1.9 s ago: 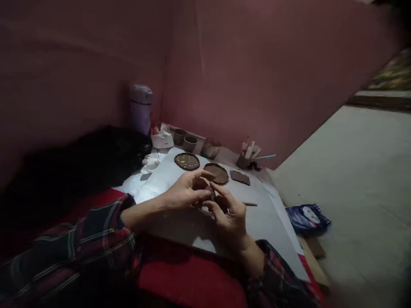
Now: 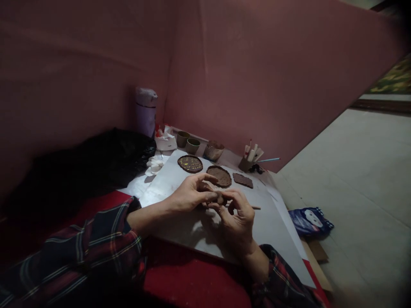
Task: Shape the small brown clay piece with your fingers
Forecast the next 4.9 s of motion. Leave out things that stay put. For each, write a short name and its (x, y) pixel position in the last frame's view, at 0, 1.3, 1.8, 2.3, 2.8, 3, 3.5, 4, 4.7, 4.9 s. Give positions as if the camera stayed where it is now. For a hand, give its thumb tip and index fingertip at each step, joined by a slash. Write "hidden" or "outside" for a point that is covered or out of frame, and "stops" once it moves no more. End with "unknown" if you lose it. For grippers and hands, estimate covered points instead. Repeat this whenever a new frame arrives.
left hand: (223, 194)/(218, 183) (225, 202)/(220, 186) (223, 197)/(218, 185) (224, 197)/(218, 186) (226, 198)/(220, 184) (224, 201)/(220, 185) (226, 203)/(221, 187) (225, 197)/(220, 185) stops
right hand: (211, 201)/(217, 198) (208, 205)/(213, 197) (213, 204)/(213, 189) (210, 206)/(218, 193) (211, 205)/(217, 196) (207, 208)/(215, 190) (207, 207)/(216, 196) (211, 204)/(216, 195) (208, 206)/(215, 197) (204, 210)/(214, 190)

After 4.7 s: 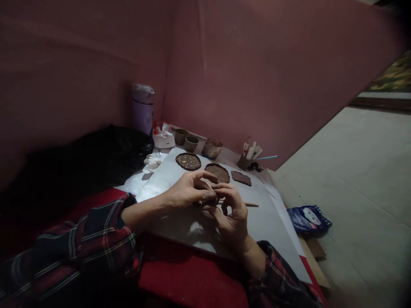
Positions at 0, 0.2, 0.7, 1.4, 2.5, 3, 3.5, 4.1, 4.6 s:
left hand: (222, 193)/(218, 181) (222, 193)/(216, 183) (221, 198)/(217, 185) (220, 195)/(216, 182) (219, 200)/(216, 184) (221, 200)/(217, 184) (221, 198)/(217, 184) (222, 195)/(216, 183) (221, 202)/(218, 186)
right hand: (206, 203)/(213, 194) (202, 207)/(212, 187) (206, 202)/(214, 192) (204, 205)/(211, 184) (205, 205)/(209, 185) (199, 210)/(208, 190) (205, 204)/(214, 191) (202, 207)/(209, 188) (203, 206)/(212, 192)

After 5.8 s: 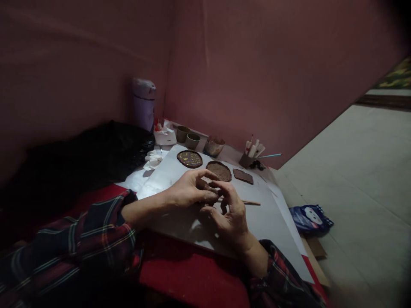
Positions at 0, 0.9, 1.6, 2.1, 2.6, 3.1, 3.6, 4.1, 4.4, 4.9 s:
left hand: (221, 198)/(218, 182) (222, 201)/(222, 185) (220, 201)/(222, 184) (220, 200)/(221, 185) (218, 201)/(220, 186) (219, 199)/(221, 188) stops
right hand: (203, 204)/(212, 184) (206, 203)/(209, 191) stops

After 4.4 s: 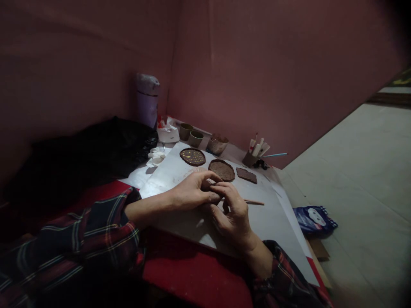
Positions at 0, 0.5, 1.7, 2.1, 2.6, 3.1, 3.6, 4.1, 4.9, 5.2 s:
left hand: (223, 200)/(225, 188) (221, 200)/(225, 189) (225, 200)/(227, 188) (225, 200)/(227, 188) (225, 196)/(224, 182) (227, 196)/(225, 181) (229, 197)/(226, 183) (229, 193)/(225, 180) (227, 200)/(228, 184) (228, 197)/(227, 186)
right hand: (208, 202)/(209, 190) (208, 202)/(209, 189) (209, 202)/(209, 190) (209, 202)/(209, 190) (209, 201)/(212, 183) (206, 204)/(215, 186) (211, 202)/(216, 188) (213, 200)/(217, 185) (211, 202)/(214, 188) (213, 201)/(215, 187)

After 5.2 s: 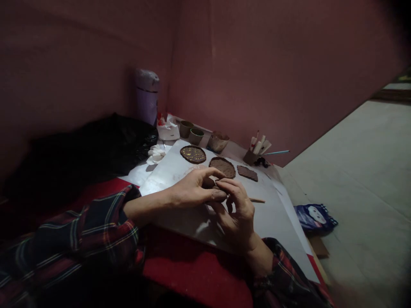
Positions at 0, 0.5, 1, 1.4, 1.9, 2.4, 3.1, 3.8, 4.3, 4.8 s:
left hand: (228, 195)/(228, 184) (229, 195)/(229, 187) (228, 196)/(229, 190) stops

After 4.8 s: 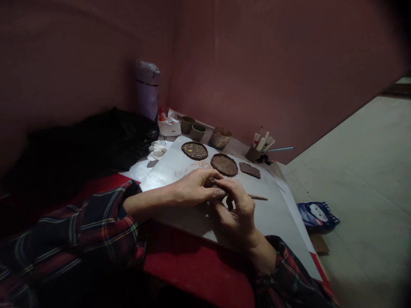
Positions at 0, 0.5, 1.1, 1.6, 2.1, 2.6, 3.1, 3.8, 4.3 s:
small brown clay piece: (219, 192) (219, 193) (219, 192) (222, 190) (222, 188) (222, 189) (222, 187) (233, 171) (233, 179)
left hand: (227, 194)/(228, 189) (228, 194)/(228, 190) (227, 194)/(229, 189) (232, 188)/(228, 189) (232, 186)/(226, 194) (233, 188)/(224, 195) (232, 185)/(229, 189) (235, 162)/(232, 164) (231, 170)/(230, 171)
right hand: (214, 196)/(214, 182) (215, 197)/(213, 183) (216, 197)/(213, 184) (214, 194)/(222, 179) (215, 193)/(220, 177) (216, 195)/(221, 180) (216, 194)/(219, 177) (224, 173)/(229, 158) (223, 181)/(228, 165)

